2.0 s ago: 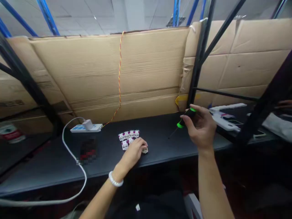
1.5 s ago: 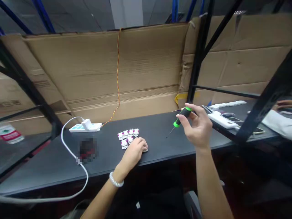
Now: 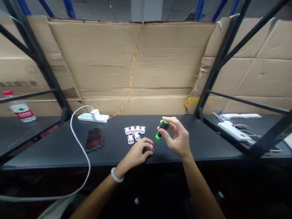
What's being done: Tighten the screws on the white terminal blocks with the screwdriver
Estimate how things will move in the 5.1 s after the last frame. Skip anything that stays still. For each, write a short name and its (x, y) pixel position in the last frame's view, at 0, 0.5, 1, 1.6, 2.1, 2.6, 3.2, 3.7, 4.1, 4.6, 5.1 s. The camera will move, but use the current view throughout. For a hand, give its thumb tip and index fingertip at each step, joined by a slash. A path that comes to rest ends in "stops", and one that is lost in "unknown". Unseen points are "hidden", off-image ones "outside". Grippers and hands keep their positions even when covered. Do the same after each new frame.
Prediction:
right hand: (160, 129)/(161, 119) (157, 130)/(159, 119) (155, 133)/(155, 121) (158, 131)/(155, 119) (158, 131)/(155, 121) (156, 130)/(156, 119) (156, 130)/(154, 119) (154, 130)/(154, 121) (155, 130)/(154, 120) (157, 129)/(154, 120) (154, 131)/(154, 121)

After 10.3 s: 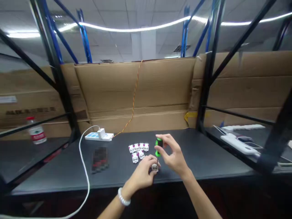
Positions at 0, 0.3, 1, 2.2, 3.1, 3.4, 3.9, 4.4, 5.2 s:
green and black screwdriver: (158, 153) (160, 151) (158, 152) (159, 151) (159, 152) (159, 153) (167, 148) stops
right hand: (157, 146)/(156, 136) (158, 145)/(159, 135) (160, 145)/(156, 136) (161, 145)/(156, 135) (155, 146)/(156, 136) (157, 148)/(156, 137) (167, 138)/(168, 132) stops

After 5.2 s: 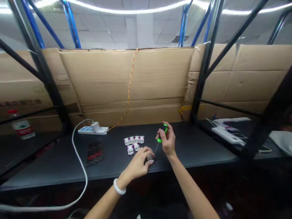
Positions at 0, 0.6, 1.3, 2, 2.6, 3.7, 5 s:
green and black screwdriver: (160, 139) (160, 139) (160, 139) (160, 139) (160, 139) (157, 143) (174, 135)
right hand: (161, 130)/(162, 123) (161, 129)/(162, 123) (161, 129)/(162, 123) (161, 130)/(162, 123) (160, 130)/(162, 123) (154, 134)/(157, 128) (177, 126)/(175, 121)

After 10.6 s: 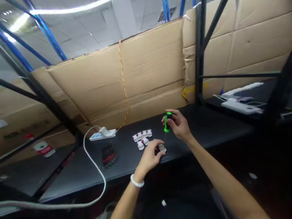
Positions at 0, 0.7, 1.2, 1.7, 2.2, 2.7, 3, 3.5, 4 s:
green and black screwdriver: (167, 128) (165, 130) (164, 131) (162, 133) (162, 132) (162, 132) (163, 133) (162, 133) (161, 132)
right hand: (167, 120)/(166, 112) (163, 122)/(162, 114) (162, 123)/(161, 115) (164, 123)/(156, 118) (163, 123)/(157, 115) (163, 123)/(158, 114) (159, 124)/(159, 118) (159, 125)/(157, 117) (162, 123)/(157, 114)

